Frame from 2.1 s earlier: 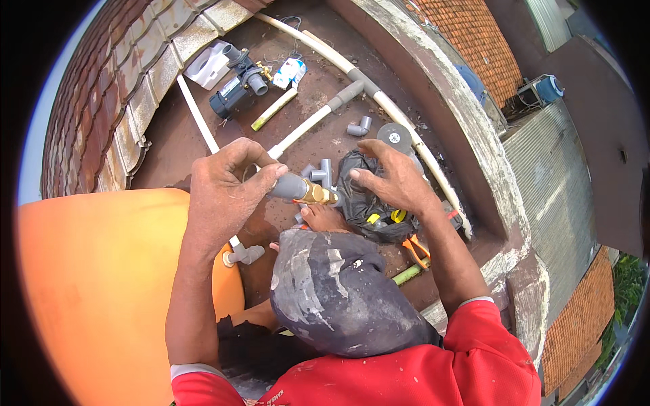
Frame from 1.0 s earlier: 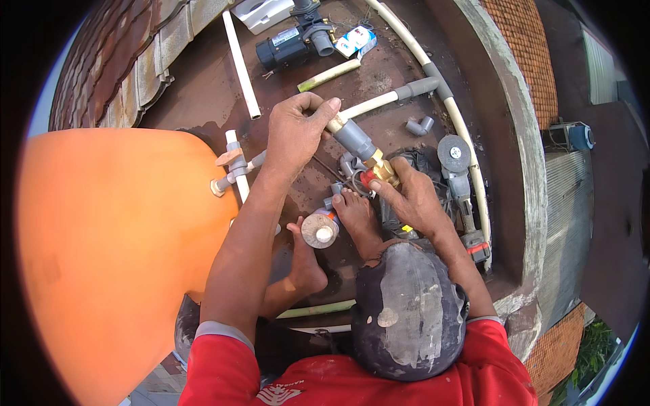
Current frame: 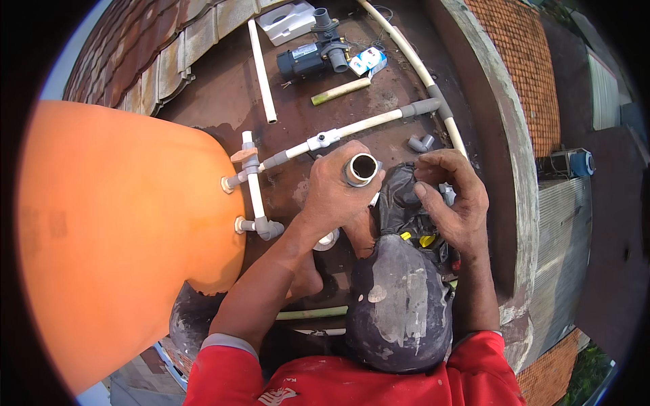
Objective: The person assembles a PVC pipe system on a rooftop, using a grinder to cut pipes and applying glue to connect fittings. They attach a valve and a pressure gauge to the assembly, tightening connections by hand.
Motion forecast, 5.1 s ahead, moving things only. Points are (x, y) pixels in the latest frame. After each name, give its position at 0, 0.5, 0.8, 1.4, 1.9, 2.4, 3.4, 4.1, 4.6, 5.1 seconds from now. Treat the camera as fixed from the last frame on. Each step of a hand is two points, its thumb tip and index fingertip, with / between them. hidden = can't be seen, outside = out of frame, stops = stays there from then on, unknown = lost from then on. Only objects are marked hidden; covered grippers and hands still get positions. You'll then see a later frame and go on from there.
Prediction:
brass valve assembly with red cap and grey PVC fittings: (360, 175) (322, 126) (356, 161) (432, 225) (411, 190) (404, 242) (441, 232) (409, 191) (423, 200) (420, 234)
left hand: (382, 177)/(369, 167) (395, 164)/(399, 156) (404, 196)/(407, 193) (433, 271)/(441, 269) (428, 233)/(437, 235) (401, 281)/(409, 275) (441, 274)/(449, 268) (435, 238)/(438, 240) (443, 257)/(439, 257) (396, 242)/(413, 232)
right hand: (414, 191)/(418, 155) (418, 214)/(393, 199) (431, 234)/(417, 222) (437, 286)/(431, 279) (432, 302)/(432, 295) (435, 299)/(442, 297) (428, 342)/(433, 304) (430, 330)/(452, 291) (428, 309)/(436, 283) (470, 300)/(478, 288)

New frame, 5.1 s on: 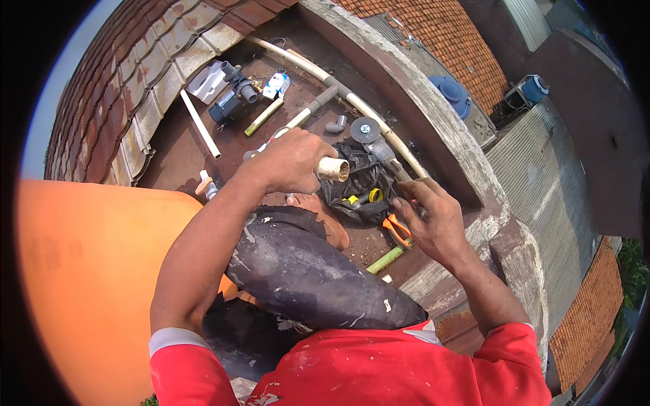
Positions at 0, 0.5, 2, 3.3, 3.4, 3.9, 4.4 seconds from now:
brass valve assembly with red cap and grey PVC fittings: (325, 167) (288, 163) (329, 181) (339, 205) (343, 201) (282, 156) (269, 150)
left hand: (309, 181)/(320, 169) (326, 202)/(325, 189) (315, 208)/(324, 193) (312, 224)/(328, 211) (312, 224)/(317, 212) (333, 171)/(333, 163) (321, 153)/(318, 145)
right hand: (399, 201)/(404, 189) (358, 198)/(364, 184) (384, 219)/(353, 195) (356, 205)/(352, 189) (359, 201)/(358, 190) (361, 171)/(367, 144) (349, 139)/(344, 147)

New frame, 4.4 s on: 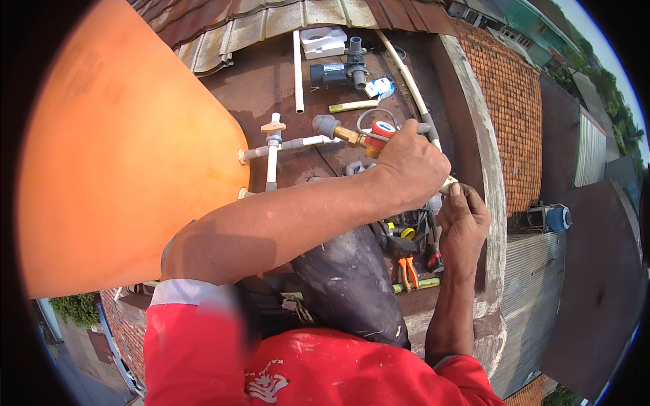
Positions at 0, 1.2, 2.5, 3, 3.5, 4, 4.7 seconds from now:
brass valve assembly with red cap and grey PVC fittings: (380, 145) (429, 202) (376, 149) (362, 157) (342, 168) (288, 217) (302, 193)
left hand: (420, 180)/(420, 171) (403, 203)/(407, 197) (367, 165)/(357, 159) (355, 166)/(348, 162) (344, 178)/(327, 169) (311, 196)/(295, 194) (314, 205)/(291, 207)
right hand: (454, 187)/(445, 189) (433, 199)/(446, 186) (387, 114)/(390, 124) (374, 130)/(375, 143) (382, 124)/(389, 135) (324, 156)/(332, 143) (310, 143)/(320, 163)

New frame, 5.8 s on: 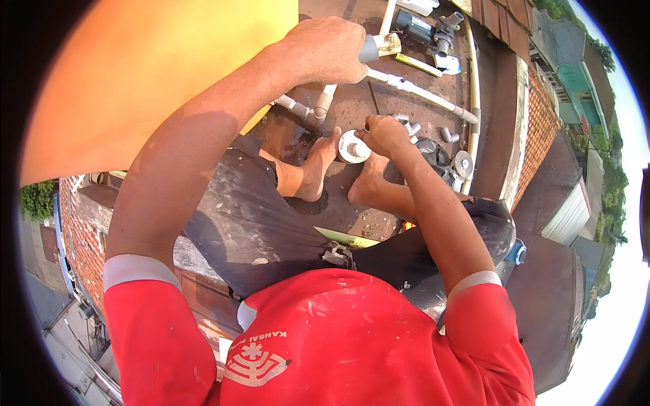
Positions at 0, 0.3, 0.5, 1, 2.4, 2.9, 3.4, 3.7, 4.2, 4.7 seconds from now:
brass valve assembly with red cap and grey PVC fittings: (374, 48) (323, 55) (323, 62) (336, 98) (356, 105) (325, 89) (328, 86) (327, 82) (309, 82) (309, 85)
white glue can cap with applicator brush: (359, 149) (358, 149) (354, 148) (378, 152) (410, 96) (425, 80) (448, 63) (430, 86) (372, 147) (361, 153)
left hand: (349, 71)/(344, 53) (323, 72)/(304, 64) (323, 82)/(305, 77) (328, 116)/(317, 102) (335, 112)/(333, 99) (364, 79)/(357, 83) (361, 65)/(362, 77) (364, 58)/(364, 72) (357, 51)/(344, 73) (359, 60)/(352, 80)
right hand: (358, 129)/(373, 125) (354, 148)/(359, 145) (354, 152)/(356, 148) (381, 150)/(382, 149) (411, 97)/(416, 89) (412, 98)/(427, 74) (427, 76)/(447, 55) (420, 97)/(431, 85) (368, 154)/(374, 138) (361, 157)/(364, 148)

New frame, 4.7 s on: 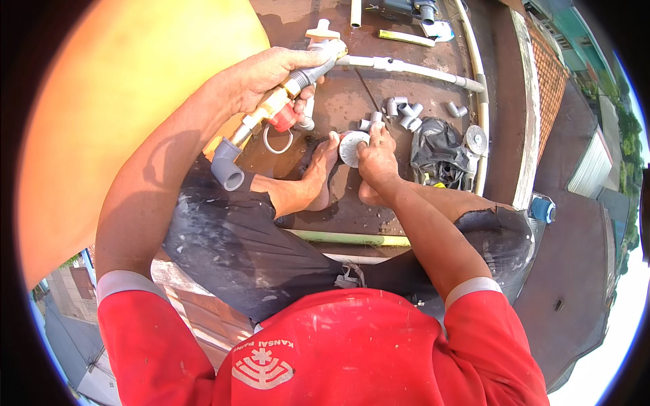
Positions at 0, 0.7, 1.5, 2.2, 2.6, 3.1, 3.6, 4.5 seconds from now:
brass valve assembly with red cap and grey PVC fittings: (277, 101) (296, 149) (298, 135) (302, 106) (295, 89) (276, 82) (268, 81) (261, 66)
white glue can cap with applicator brush: (363, 148) (395, 151) (401, 88) (407, 77) (396, 104) (367, 158) (368, 157) (425, 39)
left hand: (325, 58)/(323, 81) (339, 119)/(335, 133) (339, 96)/(338, 114) (328, 52)/(345, 82) (319, 34)/(338, 62) (294, 22)/(323, 47) (296, 14)/(326, 39) (267, 14)/(293, 33)
right hand: (363, 151)/(365, 141) (405, 139)/(400, 145) (405, 89)/(407, 89) (418, 72)/(408, 83) (400, 108)/(403, 107) (366, 166)/(372, 149) (377, 159)/(386, 152) (420, 44)/(425, 48)

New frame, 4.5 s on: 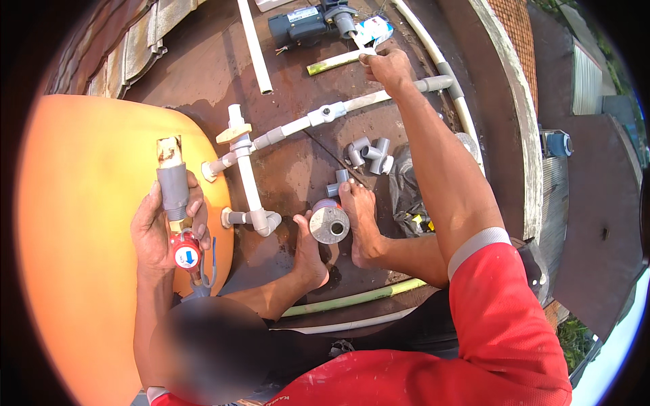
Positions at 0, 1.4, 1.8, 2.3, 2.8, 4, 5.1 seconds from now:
brass valve assembly with red cap and grey PVC fittings: (182, 239) (186, 224) (186, 228) (184, 230) (188, 212) (175, 224) (176, 220)
white glue can cap with applicator brush: (366, 51) (351, 52) (361, 46) (367, 61) (350, 213) (368, 152) (357, 49)
left hand: (154, 179)/(191, 176) (162, 170)/(196, 170) (161, 171)/(193, 173) (160, 169)/(197, 166) (144, 158)/(181, 152) (134, 167)/(175, 156) (146, 163)/(182, 158)
right hand: (362, 60)/(371, 61) (351, 51)/(349, 52) (352, 47)/(373, 47) (366, 66)/(378, 65) (349, 221)/(349, 201) (376, 156)/(370, 151) (350, 51)/(353, 54)

